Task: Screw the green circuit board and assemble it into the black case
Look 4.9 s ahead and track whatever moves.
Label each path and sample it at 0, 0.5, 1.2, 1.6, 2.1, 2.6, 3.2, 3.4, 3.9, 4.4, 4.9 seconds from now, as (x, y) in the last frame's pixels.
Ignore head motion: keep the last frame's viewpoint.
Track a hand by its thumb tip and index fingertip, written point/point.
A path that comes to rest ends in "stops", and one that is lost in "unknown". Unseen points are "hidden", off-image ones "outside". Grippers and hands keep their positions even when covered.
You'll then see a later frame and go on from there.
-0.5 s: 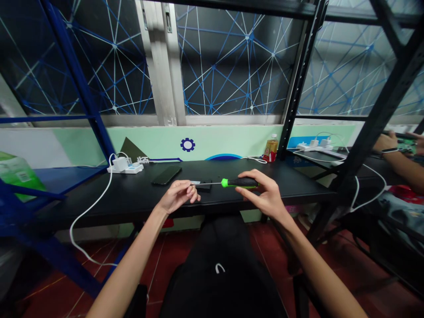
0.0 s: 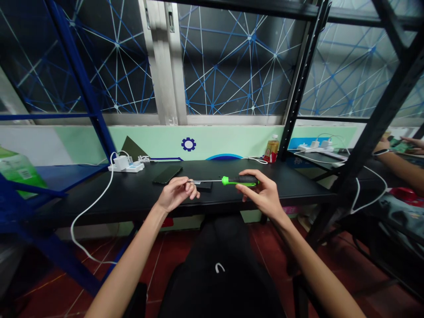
green and black screwdriver: (231, 181) (236, 176) (242, 182) stops
left hand: (189, 180)/(185, 192) (192, 177)/(195, 185) (198, 191)/(196, 181) (198, 192)/(196, 182) (198, 191)/(196, 181) stops
right hand: (239, 186)/(239, 176) (244, 180)/(247, 171) (246, 181)/(248, 179) stops

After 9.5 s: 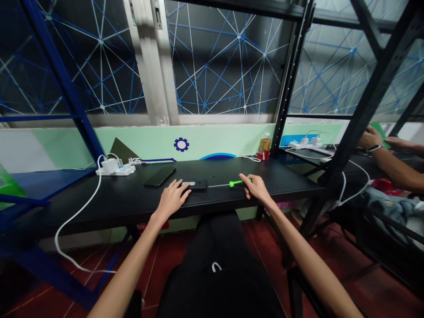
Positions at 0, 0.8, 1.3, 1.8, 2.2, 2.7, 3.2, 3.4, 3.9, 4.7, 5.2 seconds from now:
right hand: (240, 175)/(246, 183) (239, 179)/(244, 184) (240, 177)/(242, 183) (238, 179)/(241, 181) (236, 180)/(241, 181) (235, 183)/(239, 178) (237, 183)/(241, 179) (237, 178)/(241, 182) (236, 179)/(240, 181) (237, 179)/(239, 181) (242, 172)/(242, 178)

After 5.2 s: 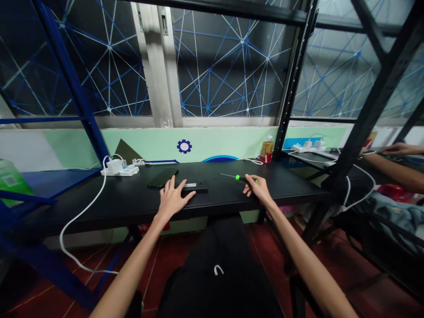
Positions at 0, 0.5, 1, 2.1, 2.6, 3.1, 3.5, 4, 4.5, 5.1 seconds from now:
green and black screwdriver: (240, 178) (237, 179) (239, 177) (224, 185) stops
left hand: (193, 191)/(186, 181) (194, 191)/(184, 184) (195, 196)/(197, 182) (196, 187)/(197, 188) stops
right hand: (245, 174)/(245, 180) (241, 176)/(240, 183) (245, 173)/(245, 181) (233, 180)/(232, 188) (232, 180)/(231, 186) stops

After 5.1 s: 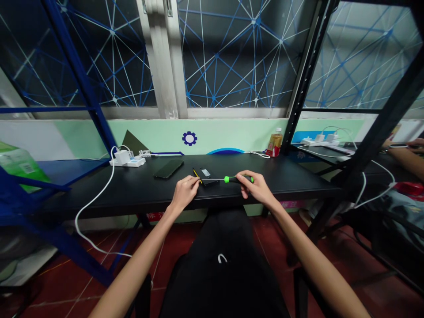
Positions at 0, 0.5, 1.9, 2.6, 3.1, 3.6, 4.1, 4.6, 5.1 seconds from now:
green and black screwdriver: (230, 179) (247, 180) (245, 179) (247, 179) (247, 180) (243, 176) (240, 178) stops
left hand: (199, 181)/(202, 180) (202, 183)/(207, 183) (202, 183)/(206, 181) (202, 183)/(206, 182) (191, 183)/(194, 183) (206, 185)/(207, 179) (207, 181)/(208, 183) stops
right hand: (239, 176)/(237, 180) (253, 177)/(251, 180) (251, 177)/(249, 179) (254, 177)/(254, 178) (254, 177)/(253, 178) (253, 174)/(250, 175) (251, 174)/(248, 175) stops

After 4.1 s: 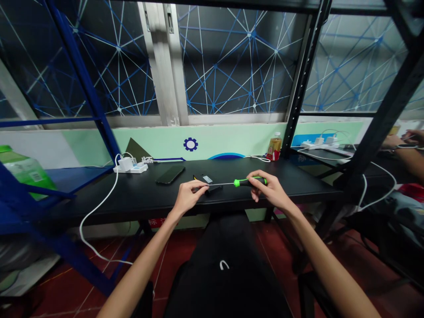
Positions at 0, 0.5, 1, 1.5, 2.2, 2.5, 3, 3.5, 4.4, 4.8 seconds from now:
green and black screwdriver: (240, 183) (239, 182) (238, 182) (238, 183) (237, 185) (237, 184) (238, 182) (258, 184) (252, 190) (251, 190)
left hand: (208, 186)/(209, 188) (208, 186)/(209, 186) (206, 185)/(208, 187) (205, 187)/(207, 188) (204, 188)/(207, 189) (204, 187)/(207, 187) (203, 186)/(207, 183) (209, 194)/(215, 187) (219, 205)/(217, 184) unknown
right hand: (250, 179)/(248, 180) (250, 179)/(247, 180) (248, 179)/(246, 180) (247, 180)/(246, 181) (246, 182)/(244, 182) (246, 181)/(245, 181) (248, 179)/(246, 180) (268, 182)/(266, 181) (260, 188)/(258, 191) (259, 189)/(257, 191)

